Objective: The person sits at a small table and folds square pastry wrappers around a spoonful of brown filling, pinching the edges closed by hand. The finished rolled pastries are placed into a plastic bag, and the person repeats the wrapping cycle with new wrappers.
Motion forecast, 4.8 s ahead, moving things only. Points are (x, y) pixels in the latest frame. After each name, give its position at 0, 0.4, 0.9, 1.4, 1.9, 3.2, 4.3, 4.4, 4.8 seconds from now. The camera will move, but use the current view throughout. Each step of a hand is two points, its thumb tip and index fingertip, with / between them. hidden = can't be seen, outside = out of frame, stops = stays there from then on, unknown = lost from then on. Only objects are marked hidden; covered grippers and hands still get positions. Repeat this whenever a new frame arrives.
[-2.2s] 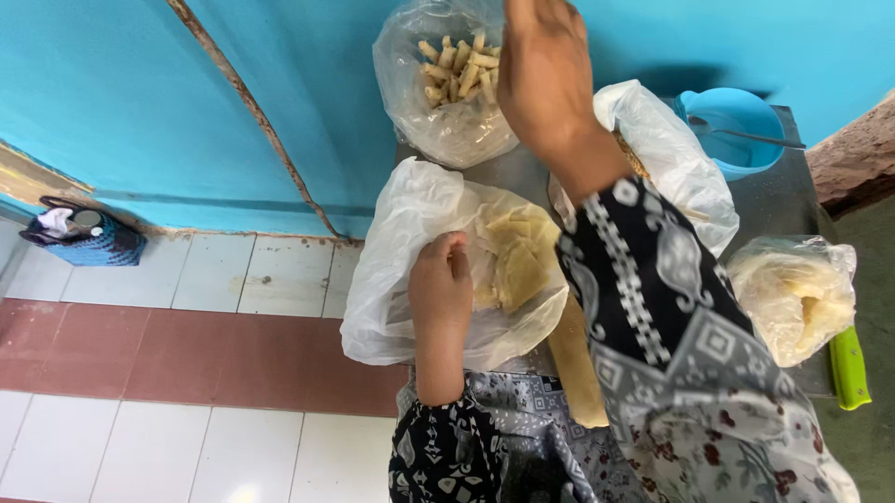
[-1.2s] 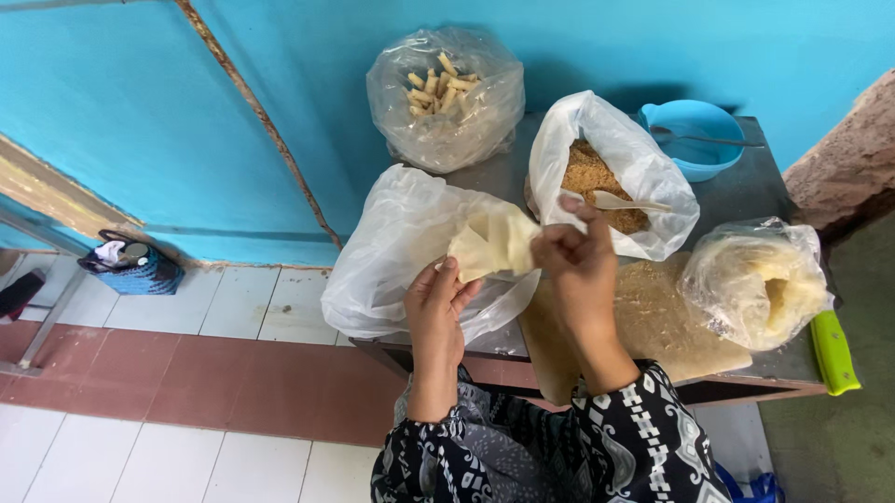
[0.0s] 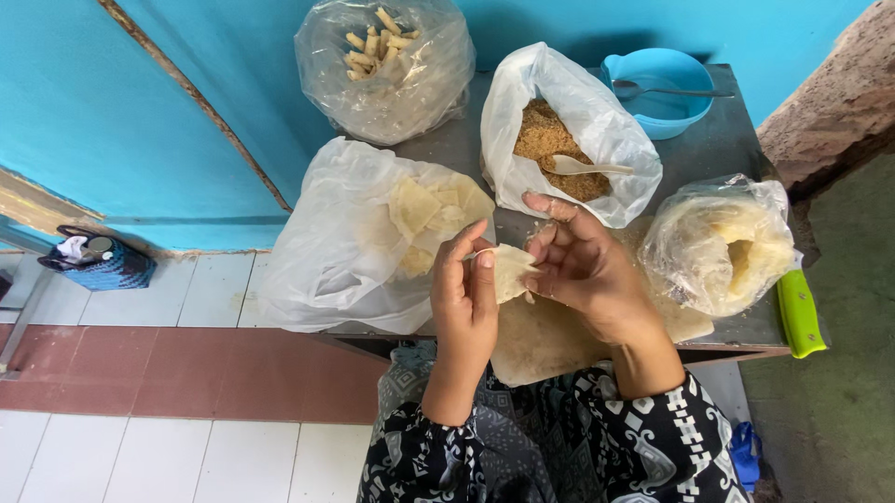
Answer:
white plastic spoon: (579, 166) (579, 166) (579, 166) (579, 166) (579, 166) (573, 168) (569, 172) (576, 173) (560, 173)
pale pastry wrapper: (509, 271) (561, 309) (575, 325) (568, 322) stops
left hand: (489, 253)/(485, 224) (549, 292)/(544, 249) (560, 316)/(555, 308) (536, 323)/(523, 305) (544, 322)/(530, 318) (534, 321)/(526, 317) (533, 327)/(527, 316) (532, 327)/(526, 310) (533, 325)/(525, 307)
right hand: (531, 285)/(531, 203) (587, 308)/(582, 253) (717, 305)/(706, 270) (756, 300)/(727, 270) (688, 317)/(646, 292) (613, 164)/(592, 128) (609, 169)/(612, 159) (616, 171)/(620, 161) (594, 168)/(594, 160)

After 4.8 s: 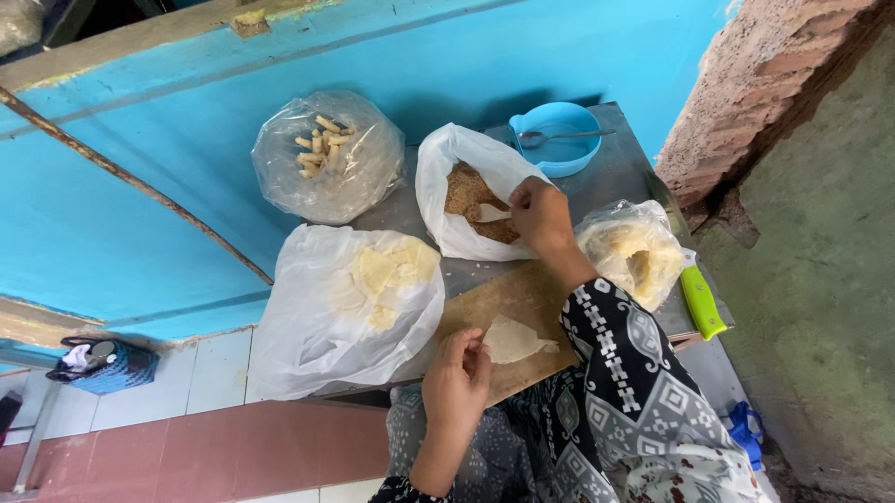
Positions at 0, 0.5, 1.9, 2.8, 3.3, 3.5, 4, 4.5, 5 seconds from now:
white plastic spoon: (494, 214) (519, 223) (526, 330) (492, 220) stops
left hand: (486, 348)/(477, 334) (485, 351)/(477, 334) (493, 347)/(488, 331) (498, 351)/(492, 340) (499, 350)/(496, 338) (500, 354)/(497, 344) (505, 363)/(500, 348) (502, 338)/(494, 335) (499, 354)/(498, 343)
right hand: (517, 206)/(515, 200) (551, 218)/(550, 214) (565, 374)/(549, 353) (532, 336)/(520, 297) (512, 347)/(498, 305) (525, 364)/(501, 325) (522, 348)/(536, 308) (517, 342)/(531, 319) (513, 351)/(510, 324)

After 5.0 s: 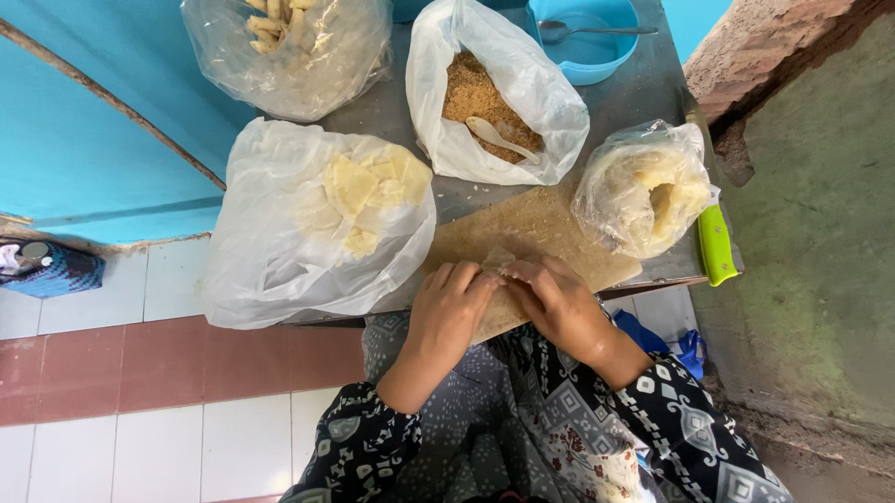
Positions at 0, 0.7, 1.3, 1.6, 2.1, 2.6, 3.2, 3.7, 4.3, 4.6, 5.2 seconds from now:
pale pastry wrapper: (499, 267) (503, 272) (499, 268) (498, 262) (494, 256) (488, 256) (452, 239) hidden hidden hidden hidden
pale pastry wrapper with small holes: hidden hidden hidden hidden hidden hidden hidden hidden (352, 168) (381, 193) (368, 217)
left hand: (494, 290)/(493, 278) (493, 283)/(493, 274) (494, 284)/(490, 263) (494, 275)/(490, 248) (487, 273)/(491, 255) (479, 251)/(469, 220) (247, 197)/(244, 181) (293, 203)/(290, 185) (336, 185)/(350, 179) (359, 206)/(367, 195) (355, 233)/(349, 228)
right hand: (510, 288)/(512, 259) (518, 288)/(519, 260) (503, 285)/(501, 253) (500, 276)/(495, 234) (501, 276)/(491, 226) (501, 268)/(503, 219) (465, 243)/(437, 196) outside (360, 193)/(362, 132) (389, 186)/(391, 143) (409, 197)/(394, 164)

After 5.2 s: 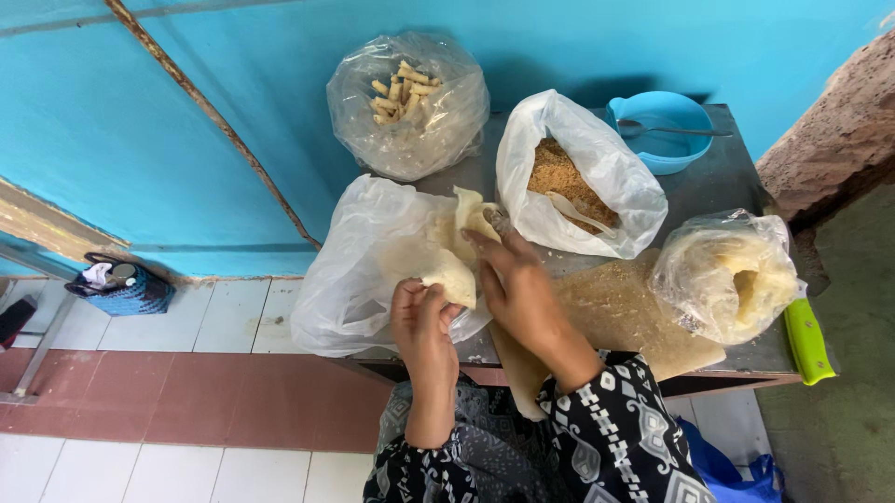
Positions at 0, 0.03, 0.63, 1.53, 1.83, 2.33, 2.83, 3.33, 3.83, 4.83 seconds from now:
pale pastry wrapper with small holes: (445, 275) (447, 276) (541, 289) (464, 288) (529, 302) (574, 339) (569, 349) stops
left hand: (434, 287)/(429, 283) (438, 287)/(433, 281) (540, 308)/(534, 283) (463, 301)/(460, 287) (522, 314)/(529, 303) (545, 346)/(540, 340) (547, 359)/(537, 335) (542, 352)/(532, 332) stops
right hand: (494, 259)/(487, 226) (489, 266)/(478, 232) (563, 288)/(577, 250) (492, 305)/(510, 251) (554, 317)/(575, 257) (635, 348)/(653, 301) (745, 329)/(730, 300) (756, 361)/(740, 329) (784, 349)/(758, 323) (607, 363)/(568, 316)

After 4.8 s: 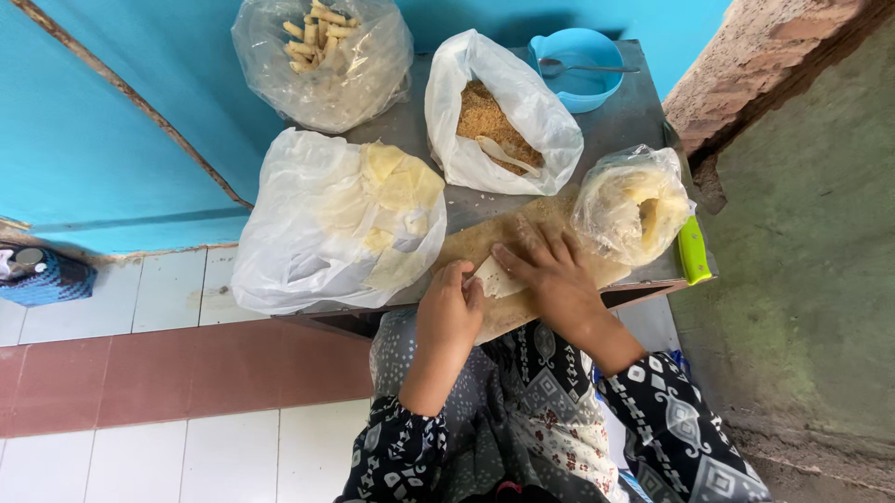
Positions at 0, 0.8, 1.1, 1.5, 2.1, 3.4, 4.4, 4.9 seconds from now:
white plastic spoon: (502, 154) (502, 154) (496, 152) (501, 138) (510, 138) (527, 279) (497, 169) (508, 186)
left hand: (477, 281)/(468, 266) (483, 280)/(471, 282) (482, 281)/(473, 281) (483, 284)/(474, 281) (479, 283)/(472, 278) (478, 280)/(475, 274) (493, 284)/(497, 271) (489, 289)/(489, 274)
right hand: (533, 283)/(499, 247) (533, 161)/(534, 129) (520, 170)/(525, 130) (531, 138)/(530, 113) (547, 132)/(544, 122) (579, 277)/(576, 263) (540, 200)/(532, 140) (532, 277)/(544, 262)

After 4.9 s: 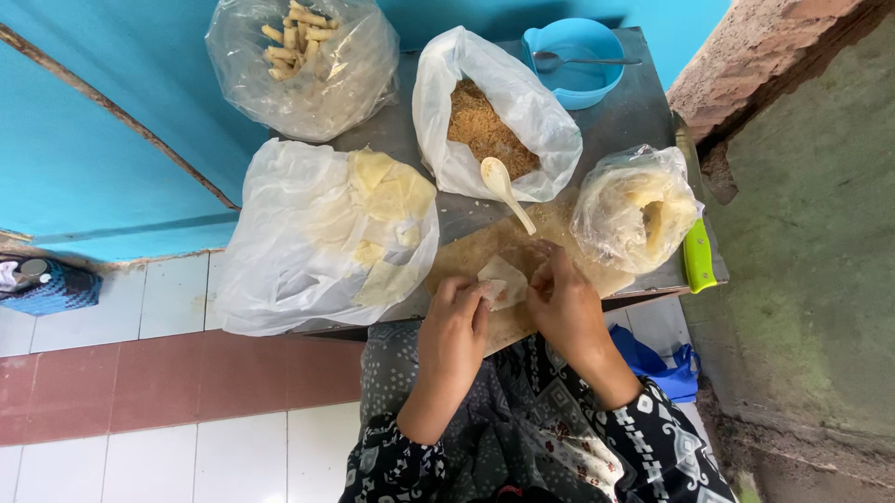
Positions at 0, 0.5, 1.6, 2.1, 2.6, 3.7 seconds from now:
left hand: (486, 302)/(486, 286) (490, 298)/(488, 288) (498, 312)/(497, 293) (495, 291)/(490, 286) (491, 300)/(488, 288) (483, 280)/(479, 273)
right hand: (532, 287)/(544, 270) (510, 288)/(512, 238) (513, 290)/(525, 270) (510, 288)/(522, 251) (503, 300)/(502, 272) (500, 282)/(501, 253)

